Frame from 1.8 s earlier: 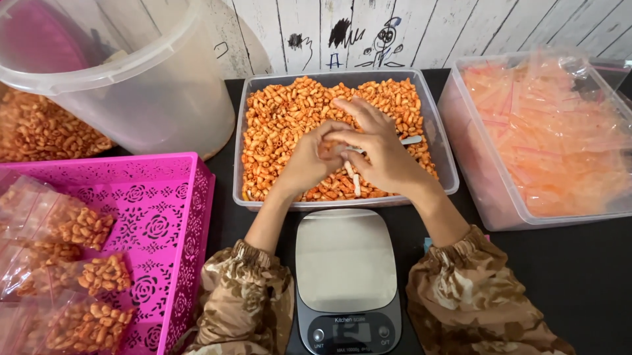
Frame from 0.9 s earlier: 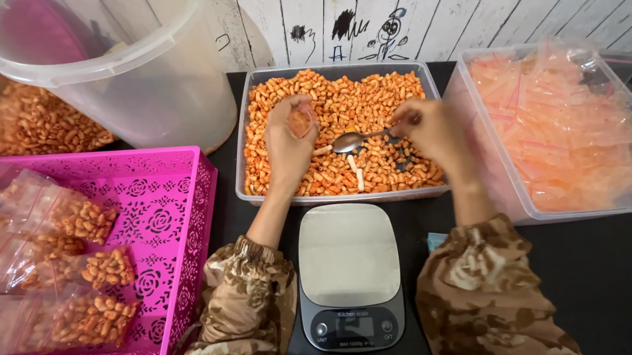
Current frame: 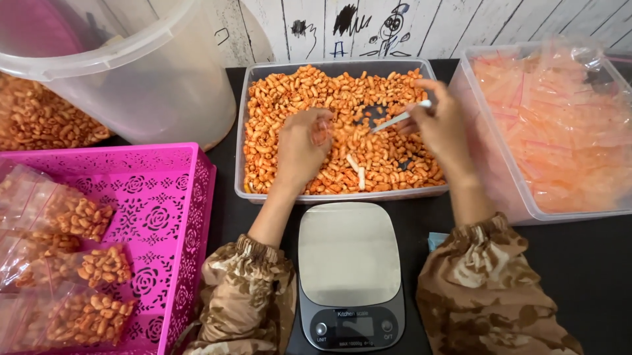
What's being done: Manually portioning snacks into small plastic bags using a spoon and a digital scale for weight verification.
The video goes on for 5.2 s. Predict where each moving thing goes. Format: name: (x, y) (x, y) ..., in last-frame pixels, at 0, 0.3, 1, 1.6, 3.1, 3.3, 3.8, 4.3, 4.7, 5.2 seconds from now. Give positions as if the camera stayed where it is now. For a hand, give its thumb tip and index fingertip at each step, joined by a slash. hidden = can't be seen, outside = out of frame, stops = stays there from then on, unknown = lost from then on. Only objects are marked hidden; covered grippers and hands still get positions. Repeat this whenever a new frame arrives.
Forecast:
metal spoon: (385, 124) (391, 118) (379, 108) (400, 114) (394, 118) (396, 121) (395, 99) (406, 116) (418, 124) (418, 124)
small clear zip bag: (322, 130) (322, 131) (330, 133) (319, 125) (321, 139) (314, 125) (326, 127) (319, 131) (337, 133) (366, 151)
left hand: (330, 140)/(332, 118) (324, 147)/(328, 120) (333, 141)/(339, 123) (328, 131)/(328, 108) (330, 115)/(331, 93) (338, 127)/(331, 104) (336, 137)/(337, 106) (334, 114)/(324, 104) (347, 109)/(347, 105) (378, 178)/(360, 147)
right hand: (402, 109)/(408, 83) (433, 98)/(441, 74) (402, 84)/(404, 68) (430, 85)/(415, 81) (428, 87)/(421, 85) (433, 91)/(425, 88) (442, 65)/(432, 63) (450, 89)/(455, 79) (341, 150)/(352, 103) (357, 187)/(369, 135)

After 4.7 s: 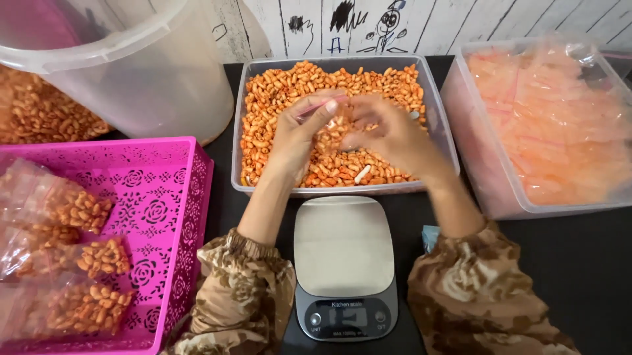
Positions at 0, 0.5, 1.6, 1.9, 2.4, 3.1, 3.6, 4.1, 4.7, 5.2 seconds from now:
metal spoon: (413, 115) (413, 115) (377, 130) (403, 70) (398, 71) (383, 91) (381, 98) (384, 98) (392, 101) (370, 137)
small clear zip bag: (332, 126) (360, 145) (333, 122) (327, 119) (324, 118) (317, 118) (311, 117) (316, 127) (317, 117) (324, 111)
left hand: (340, 103)/(342, 98) (370, 169)/(353, 139) (338, 120)/(333, 106) (332, 115)/(330, 103) (321, 114)/(322, 106) (317, 106)/(310, 98) (306, 101)/(303, 96) (324, 114)/(316, 106) (324, 113)/(314, 100) (311, 102)/(310, 91)
right hand: (335, 143)/(346, 97) (350, 179)/(362, 128) (401, 128)/(399, 121) (448, 43)/(446, 44) (448, 48)/(445, 51) (426, 73)/(422, 71) (422, 80)/(419, 76) (422, 72)/(420, 66) (431, 84)/(430, 79) (387, 85)/(398, 68)

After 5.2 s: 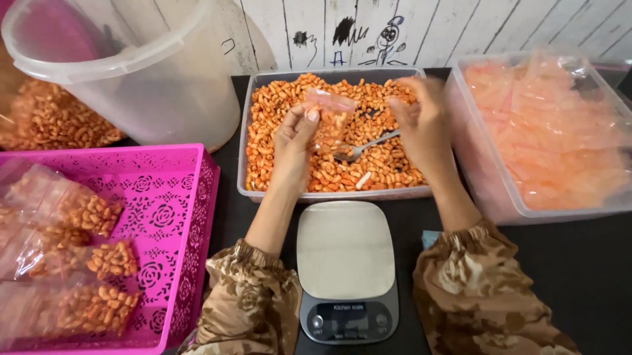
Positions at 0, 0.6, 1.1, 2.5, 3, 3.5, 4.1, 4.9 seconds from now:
small clear zip bag: (329, 120) (351, 219) (354, 272) (351, 268) (341, 267) (130, 262) (78, 222) hidden
left hand: (316, 113)/(315, 102) (340, 199)/(339, 187) (340, 243)/(339, 233) (336, 242)/(343, 224) (335, 254)/(332, 230) (100, 239)/(107, 236) (67, 228)/(65, 211) (418, 158)/(425, 134)
right hand: (388, 96)/(399, 81) (368, 192)/(370, 180) (361, 241)/(359, 231) (372, 231)/(369, 222) (335, 240)/(329, 228) (138, 217)/(124, 214) (81, 216)/(41, 188) (435, 152)/(433, 136)

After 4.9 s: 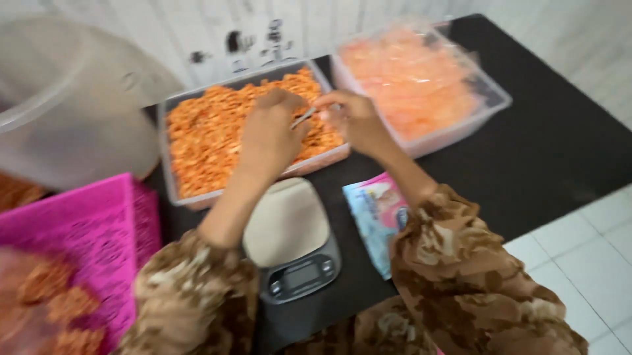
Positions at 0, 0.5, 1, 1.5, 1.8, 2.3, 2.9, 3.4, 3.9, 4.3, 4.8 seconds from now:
small clear zip bag: hidden hidden hidden hidden hidden (429, 60) (251, 96) (238, 105) (242, 111) (253, 117) (247, 127)
left hand: (306, 125)/(304, 105) (419, 109)/(420, 90) (429, 90)/(422, 63) (420, 78)/(430, 61) (405, 91)/(410, 75) (390, 83)/(394, 62) (250, 118)/(247, 107) (240, 120)/(241, 115) (248, 118)/(241, 103) (251, 127)/(248, 102) (244, 129)/(231, 101)
right hand: (319, 117)/(315, 105) (478, 72)/(484, 54) (466, 57)/(463, 59) (452, 73)/(451, 59) (426, 100)/(437, 72) (420, 59)/(420, 57) (261, 111)/(267, 109) (246, 120)/(255, 118) (257, 121)/(256, 117) (251, 126)/(254, 117) (257, 122)/(252, 130)

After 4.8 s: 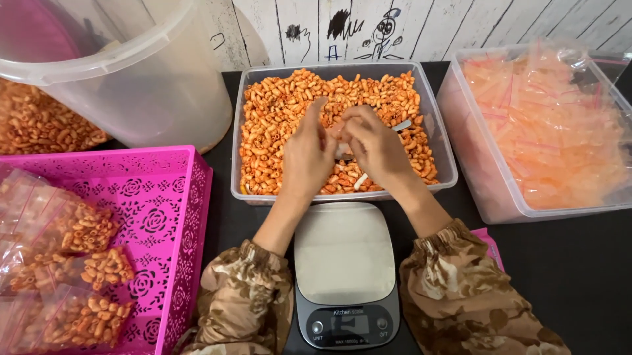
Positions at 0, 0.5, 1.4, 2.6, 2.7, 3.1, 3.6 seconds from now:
metal spoon: (397, 128) (397, 128) (397, 128) (377, 126) (367, 135) (369, 133) (381, 114)
small clear zip bag: (339, 135) (338, 137) (343, 139) (305, 127) (304, 127) (298, 125) (322, 134)
left hand: (334, 137)/(331, 101) (333, 140)/(340, 121) (351, 147)/(348, 128) (318, 127)/(312, 113) (317, 127)/(309, 112) (311, 122)/(302, 109) (327, 141)/(321, 125)
right hand: (352, 132)/(344, 140) (350, 137)/(337, 131) (355, 132)/(343, 132) (393, 104)/(394, 98) (380, 107)/(379, 106) (395, 108)/(397, 102) (411, 88)/(412, 76)

